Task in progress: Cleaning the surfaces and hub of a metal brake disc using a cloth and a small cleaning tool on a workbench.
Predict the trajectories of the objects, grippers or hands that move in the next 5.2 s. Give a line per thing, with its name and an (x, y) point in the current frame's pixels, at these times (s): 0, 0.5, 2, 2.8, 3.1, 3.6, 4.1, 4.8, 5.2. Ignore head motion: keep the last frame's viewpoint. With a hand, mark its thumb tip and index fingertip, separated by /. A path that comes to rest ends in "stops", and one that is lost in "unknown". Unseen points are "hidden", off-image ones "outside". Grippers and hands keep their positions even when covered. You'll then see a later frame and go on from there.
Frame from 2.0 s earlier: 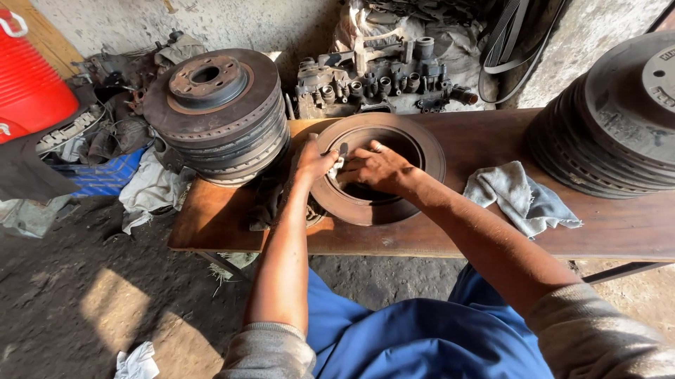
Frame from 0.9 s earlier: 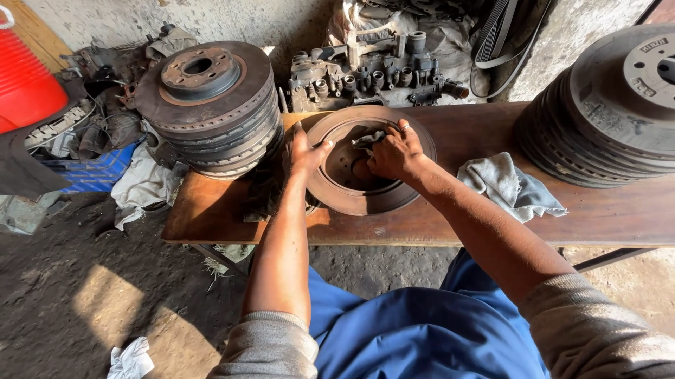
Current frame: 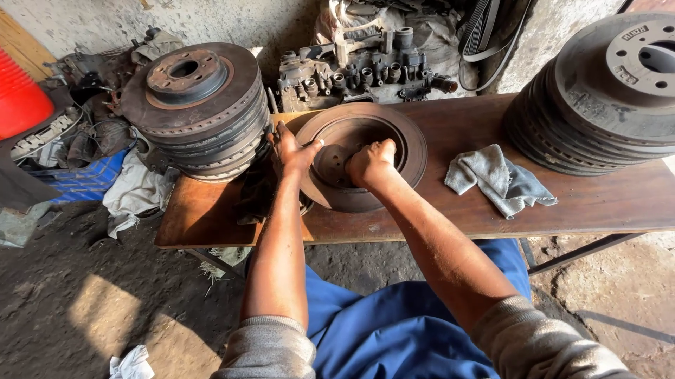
metal brake disc: (359, 156) (354, 159) (365, 124) (357, 144) (351, 151) (333, 114) (314, 88) (302, 77) (305, 83)
small dirty beige rag: (357, 150) (338, 164) (377, 81) (355, 136) (366, 134) (441, 115) (413, 109) (371, 171) (339, 218)
left hand: (322, 141)/(277, 119) (317, 146)/(295, 130) (361, 159)/(359, 157) (312, 125)/(314, 132) (307, 137)/(315, 144) (302, 115)/(286, 116) (264, 122)/(264, 111) (249, 115)/(252, 103) (255, 119)/(259, 105)
right hand: (359, 163)/(367, 167) (341, 160)/(347, 160) (371, 61)/(388, 76) (346, 128)/(373, 116) (363, 126)/(381, 132) (451, 109)/(459, 115) (398, 129)/(400, 114) (340, 167)/(340, 160) (351, 239)/(327, 237)

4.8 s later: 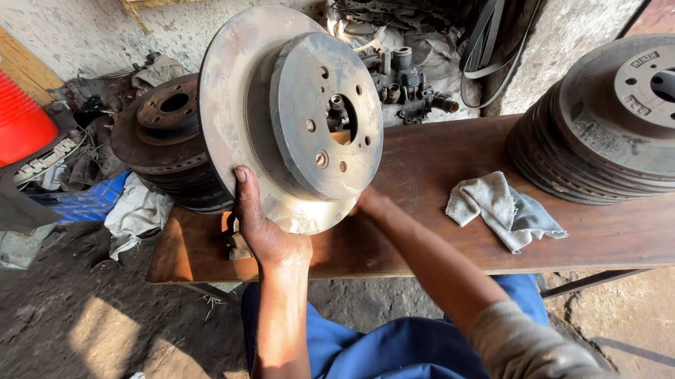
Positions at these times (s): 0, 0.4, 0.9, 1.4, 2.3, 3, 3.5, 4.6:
metal brake disc: (295, 119) (299, 125) (311, 132) (311, 139) (325, 154) (341, 183) (361, 200) (361, 195)
small dirty beige rag: (373, 199) (340, 251) (396, 154) (381, 255) (354, 254) (490, 219) (408, 186) (377, 183)
light blue-gray cloth: (502, 210) (502, 210) (502, 210) (502, 210) (441, 256) (561, 230) (531, 238) (531, 238)
left hand: (239, 163)/(244, 146) (245, 168)/(251, 148) (266, 170)/(264, 153) (260, 183)/(265, 158) (279, 187)/(288, 163) (297, 192)/(303, 185) (315, 201)/(329, 196) (312, 205)/(358, 227)
right hand: (342, 191)/(342, 184) (352, 273)/(327, 272) (387, 179)/(388, 158) (399, 283)/(366, 267) (335, 287)/(322, 268) (481, 218)/(499, 220) (391, 186)/(398, 174) (356, 205)/(375, 183)

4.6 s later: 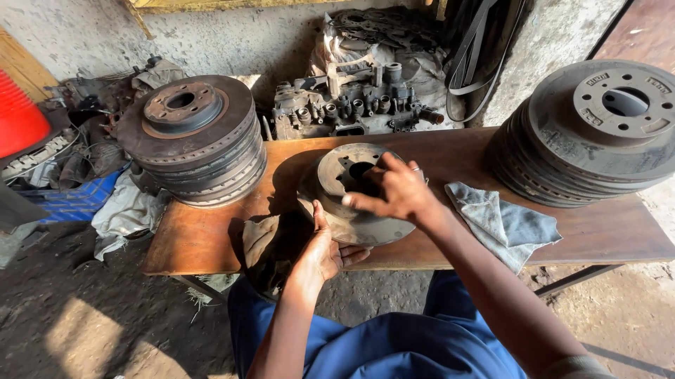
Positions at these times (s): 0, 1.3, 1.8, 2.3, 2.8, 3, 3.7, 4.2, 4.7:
small dirty beige rag: (371, 181) (425, 141) (422, 154) (421, 171) (423, 169) (427, 173) (422, 165) (430, 176) (428, 168)
left hand: (311, 198)/(352, 223) (347, 175)/(335, 177) (358, 174)/(349, 152) stops
right hand: (352, 200)/(369, 181) (405, 156)/(418, 131) (432, 164)/(443, 152) (419, 191)/(400, 170) (419, 196)/(403, 174) (418, 204)/(406, 183) (419, 193)/(400, 172) (419, 210)/(409, 189) (417, 196)/(405, 179)

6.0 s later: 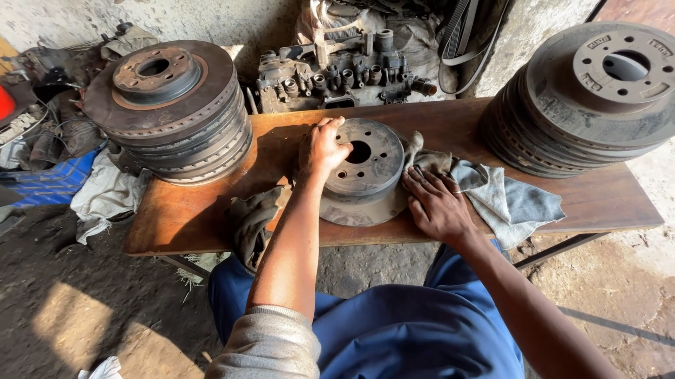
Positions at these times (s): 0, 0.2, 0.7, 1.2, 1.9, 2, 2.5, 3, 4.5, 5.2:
small dirty beige rag: (429, 162) (429, 152) (428, 144) (432, 160) (430, 169) (429, 167) (427, 141) (429, 152) (449, 150) (436, 139)
right hand: (411, 200)/(404, 173) (414, 184)/(404, 161) (410, 177)/(401, 153) (408, 208)/(404, 176) (409, 203)/(406, 172) (411, 195)/(412, 164) (406, 165)/(405, 138) (406, 190)/(409, 157) (472, 127)/(470, 114) (442, 150)/(441, 142)

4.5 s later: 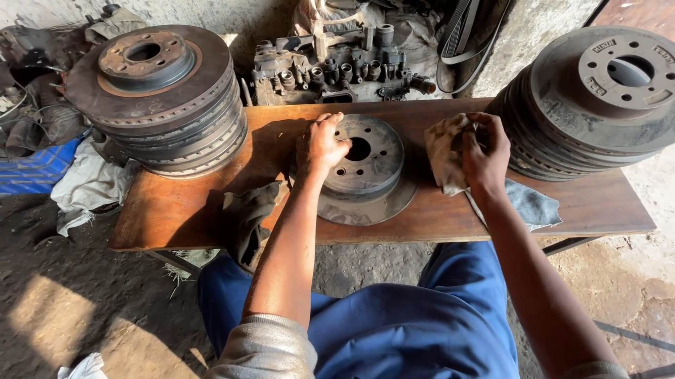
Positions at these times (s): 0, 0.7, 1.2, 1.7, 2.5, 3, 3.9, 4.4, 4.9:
metal brake disc: (358, 166) (357, 167) (356, 165) (354, 167) (344, 163) stops
small dirty beige rag: (449, 151) (435, 139) (417, 149) (409, 139) (401, 143) (402, 170) (411, 154) (403, 151) (402, 157)
left hand: (349, 140)/(342, 115) (347, 142)/(341, 116) (346, 146)/(342, 115) (346, 146)/(335, 115) (332, 143)/(316, 117) stops
right hand: (473, 128)/(472, 115) (442, 150)/(441, 142) (409, 173)/(401, 151) (405, 162)/(392, 140) (399, 171)/(388, 154) (398, 200)/(386, 187) (412, 172)/(407, 151) (404, 161)/(399, 146) (400, 174)/(396, 161)

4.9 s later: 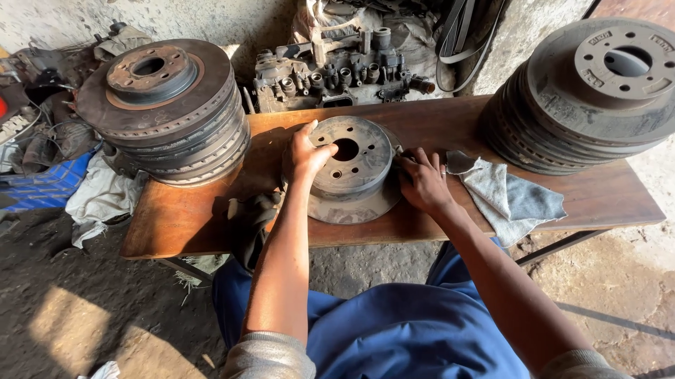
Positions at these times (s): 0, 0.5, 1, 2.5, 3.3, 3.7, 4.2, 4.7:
small dirty beige rag: (402, 159) (392, 179) (386, 190) (393, 145) (387, 184) (377, 193) (399, 157) (390, 148)
left hand: (332, 147)/(315, 122) (333, 146)/(316, 121) (333, 147)/(317, 122) (331, 150)/(303, 131) (328, 148)/(304, 131) (327, 147)/(303, 130) (346, 138)/(339, 125) (357, 198)/(345, 154)
right hand: (400, 176)/(396, 163) (395, 200)/(387, 186) (384, 212)/(377, 199) (394, 156)/(388, 143) (386, 200)/(387, 189) (378, 212)/(376, 198) (396, 174)/(396, 164) (391, 166)/(389, 150)

